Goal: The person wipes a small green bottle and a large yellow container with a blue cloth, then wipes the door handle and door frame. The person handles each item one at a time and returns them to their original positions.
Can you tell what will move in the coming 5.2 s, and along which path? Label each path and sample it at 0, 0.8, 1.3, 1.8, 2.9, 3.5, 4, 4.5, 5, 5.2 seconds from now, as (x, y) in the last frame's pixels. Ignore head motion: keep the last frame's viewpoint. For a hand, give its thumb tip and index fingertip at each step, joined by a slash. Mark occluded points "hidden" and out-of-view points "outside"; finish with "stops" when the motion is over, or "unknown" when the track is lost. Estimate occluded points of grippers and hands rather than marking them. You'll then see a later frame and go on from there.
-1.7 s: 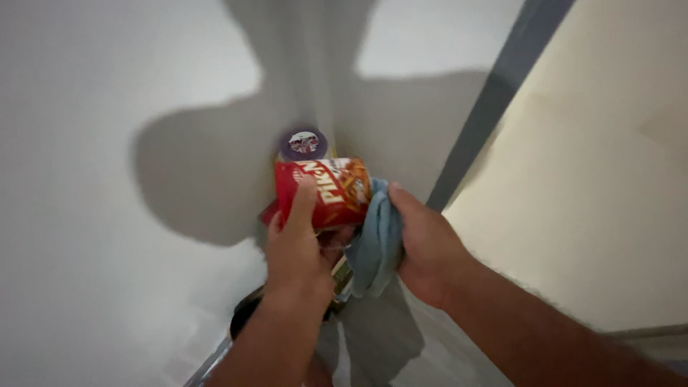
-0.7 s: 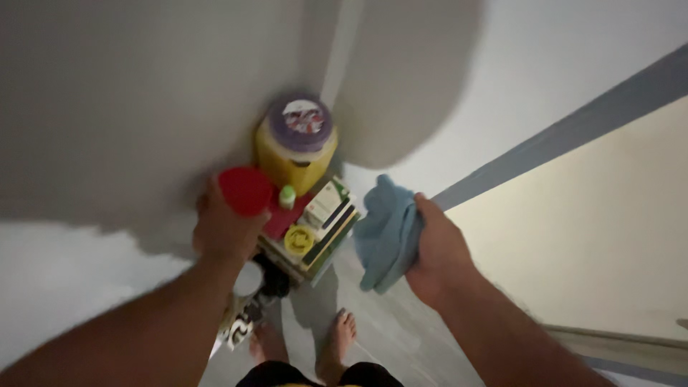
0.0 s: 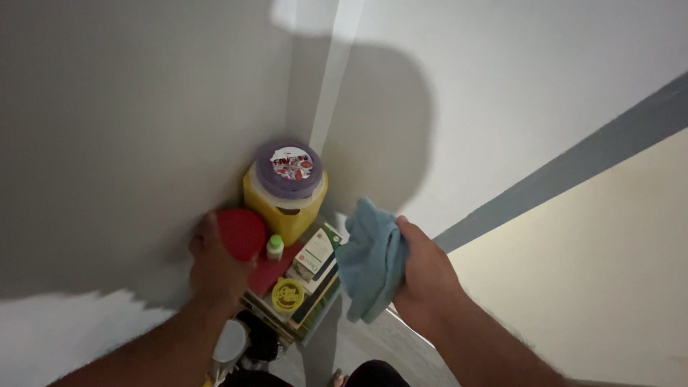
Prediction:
red Pik-Nik snack can: (245, 239) (213, 229) stops
blue cloth: (372, 260) (376, 266) (384, 259) (360, 219) (373, 244) (385, 224) (383, 186) (397, 193) (424, 162) (420, 160)
small green bottle: (275, 248) (280, 244) (283, 242) (346, 192) (358, 182) (361, 186) (350, 197) (360, 189) (371, 147) (382, 172)
left hand: (259, 253)/(206, 205) (268, 247)/(264, 247) (288, 241)/(273, 226) (354, 188)/(361, 193) (336, 140)/(361, 131) (357, 158)/(353, 155) (351, 162)/(356, 172) (366, 169)/(363, 181) (364, 129)/(366, 138) (372, 141)/(388, 173)
right hand: (404, 217)/(370, 225) (409, 226)/(374, 228) (413, 222)/(380, 231) (360, 211)/(363, 188) (388, 154)/(363, 167) (398, 151)/(390, 180) (370, 164)/(377, 148) (411, 138)/(389, 147) (478, 131)/(474, 83) (431, 130)/(418, 96)

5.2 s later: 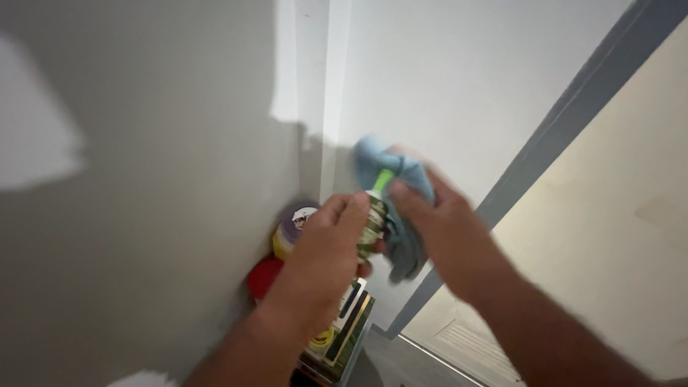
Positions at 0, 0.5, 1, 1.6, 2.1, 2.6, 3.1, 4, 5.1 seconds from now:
blue cloth: (400, 204) (407, 214) (401, 221) (345, 206) (347, 216) (392, 233) (408, 234) (375, 248) (409, 233)
small green bottle: (373, 217) (373, 227) (374, 242) (318, 180) (317, 185) (361, 214) (362, 198) (343, 205) (355, 211)
left hand: (362, 199)/(379, 218) (359, 210)/(381, 231) (369, 213)/(388, 240) (309, 173)/(344, 174) (311, 186)/(347, 191) (336, 199)/(372, 205) (328, 178)/(358, 183) (318, 186)/(341, 183) (334, 175)/(358, 182)
right hand: (400, 183)/(387, 162) (422, 169)/(399, 188) (405, 185)/(391, 196) (345, 244)/(338, 197) (344, 245)/(356, 192) (393, 201)/(382, 202) (420, 185)/(389, 192) (392, 215)/(374, 218) (448, 179)/(405, 189)

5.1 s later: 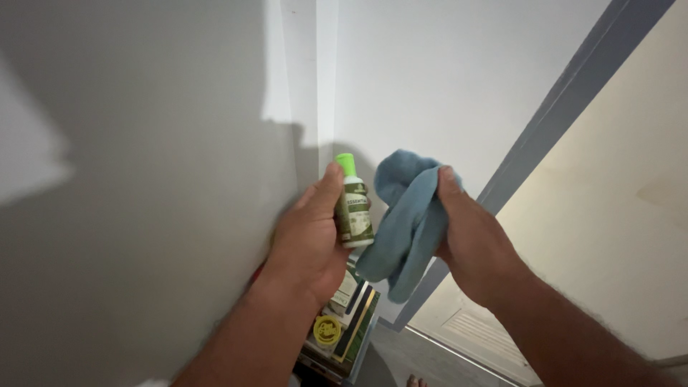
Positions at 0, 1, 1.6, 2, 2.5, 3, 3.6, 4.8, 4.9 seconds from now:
blue cloth: (409, 224) (391, 267) (398, 271) (393, 262) (395, 251) (420, 252) (406, 261) (451, 310) (446, 291)
small green bottle: (354, 204) (342, 257) (268, 281) (256, 285) (288, 263) stops
large yellow container with purple lid: (301, 232) (301, 232) (301, 232) (301, 232) (301, 232) (326, 237) (339, 220) (485, 194) (483, 183)
left hand: (329, 168)/(354, 174) (345, 239)/(356, 240) (268, 288)/(257, 274) (256, 294)/(241, 281) (322, 256)/(291, 213) (313, 264)/(297, 205) (331, 246)/(304, 189) (472, 161)/(408, 96) (439, 172)/(385, 94)
right hand: (446, 168)/(402, 180) (410, 210)/(395, 246) (411, 218)/(399, 251) (399, 209)/(389, 237) (404, 200)/(387, 226) (430, 202)/(409, 228) (424, 219)/(403, 236) (453, 221)/(419, 221) (447, 220)/(415, 219)

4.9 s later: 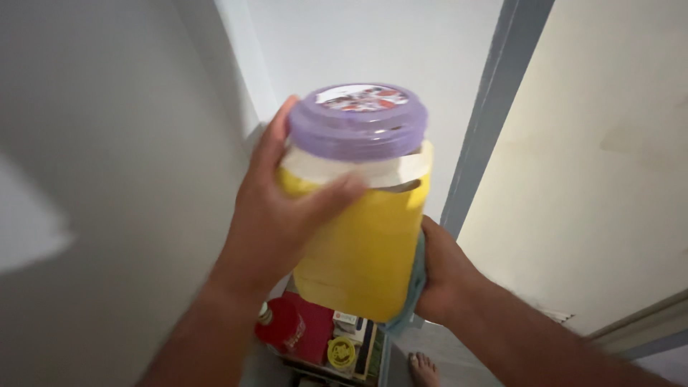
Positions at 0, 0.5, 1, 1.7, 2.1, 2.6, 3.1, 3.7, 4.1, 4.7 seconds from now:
blue cloth: (413, 286) (392, 290) (398, 198) (366, 161) (376, 167) (388, 175) (398, 181) (335, 134) (354, 190) (348, 156)
large yellow container with purple lid: (358, 206) (313, 217) (296, 208) (311, 211) (343, 210) (360, 223) (324, 231) (332, 233) (301, 213) (322, 228)
left hand: (357, 182)/(301, 106) (287, 242)/(271, 185) (222, 219)/(286, 193) (227, 217)/(309, 194) (258, 204)/(326, 177) (286, 211)/(344, 219) (294, 221)/(328, 197) (309, 216)/(318, 205) (286, 203)/(299, 192) (315, 210)/(303, 204)
right hand: (401, 215)/(372, 220) (363, 220)/(338, 227) (381, 189)/(377, 197) (336, 133)/(336, 126) (393, 120)/(364, 146) (395, 152)/(382, 172) (383, 145)/(358, 166) (308, 167)/(302, 130) (343, 245)/(344, 178) (338, 203)/(358, 138)

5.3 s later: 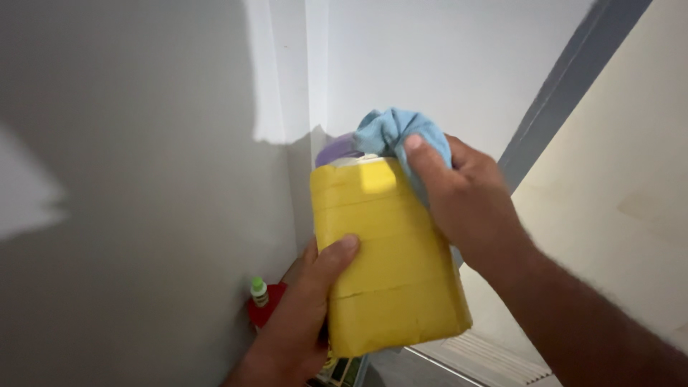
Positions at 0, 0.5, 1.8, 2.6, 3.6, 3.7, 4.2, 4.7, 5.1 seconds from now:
blue cloth: (403, 142) (413, 141) (457, 171) (452, 179) (462, 288) (467, 284) (463, 235) (457, 217) (460, 204)
large yellow container with purple lid: (385, 245) (388, 243) (395, 243) (393, 247) (372, 226) (386, 212) (375, 199) (370, 204) (383, 216)
left hand: (351, 237)/(361, 223) (354, 234)/(366, 217) (334, 234)/(381, 233) (338, 235)/(384, 238) (303, 216)/(351, 214) (319, 202)/(358, 208) (395, 209)/(321, 197) (387, 213)/(326, 197) (378, 230)/(351, 197)
right hand: (418, 144)/(397, 157) (436, 158)/(425, 159) (465, 169)/(431, 195) (463, 170)/(433, 198) (459, 221)/(405, 240) (468, 219)/(411, 233) (457, 206)/(430, 225) (444, 207)/(434, 211) (461, 161)/(429, 191)

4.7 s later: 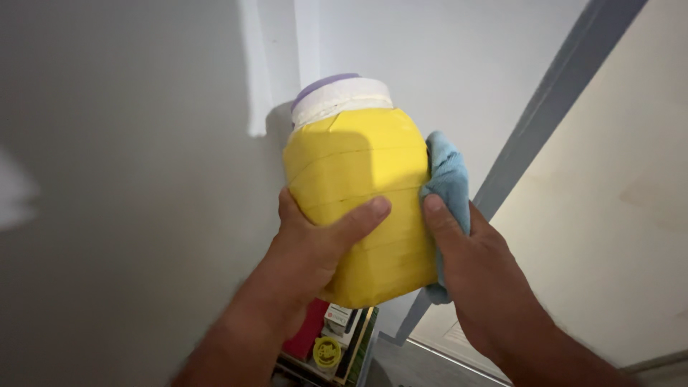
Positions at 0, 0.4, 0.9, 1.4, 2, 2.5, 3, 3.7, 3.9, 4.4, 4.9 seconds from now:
blue cloth: (447, 204) (449, 191) (452, 131) (462, 177) (460, 209) (463, 205) (465, 201) (491, 254) (473, 224) (458, 225) (465, 159)
large yellow container with purple lid: (360, 193) (374, 205) (386, 211) (396, 224) (373, 212) (406, 215) (382, 215) (408, 183) (386, 173) (376, 188) (408, 207)
left hand: (378, 203)/(314, 188) (370, 220)/(340, 187) (385, 232)/(340, 192) (380, 236)/(362, 201) (357, 216)/(355, 196) (362, 223)/(388, 198) (365, 223)/(361, 193) (348, 181)/(367, 188) (358, 168)/(342, 175) (396, 212)/(317, 168) (414, 239)/(328, 175)
right hand: (435, 195)/(423, 199) (451, 147)/(418, 178) (458, 127)/(441, 147) (458, 129)/(412, 155) (460, 205)/(440, 192) (419, 215)/(393, 206) (479, 194)/(430, 209) (489, 187)/(408, 193) (488, 176)/(430, 185) (464, 185)/(423, 227) (471, 98)/(465, 143)

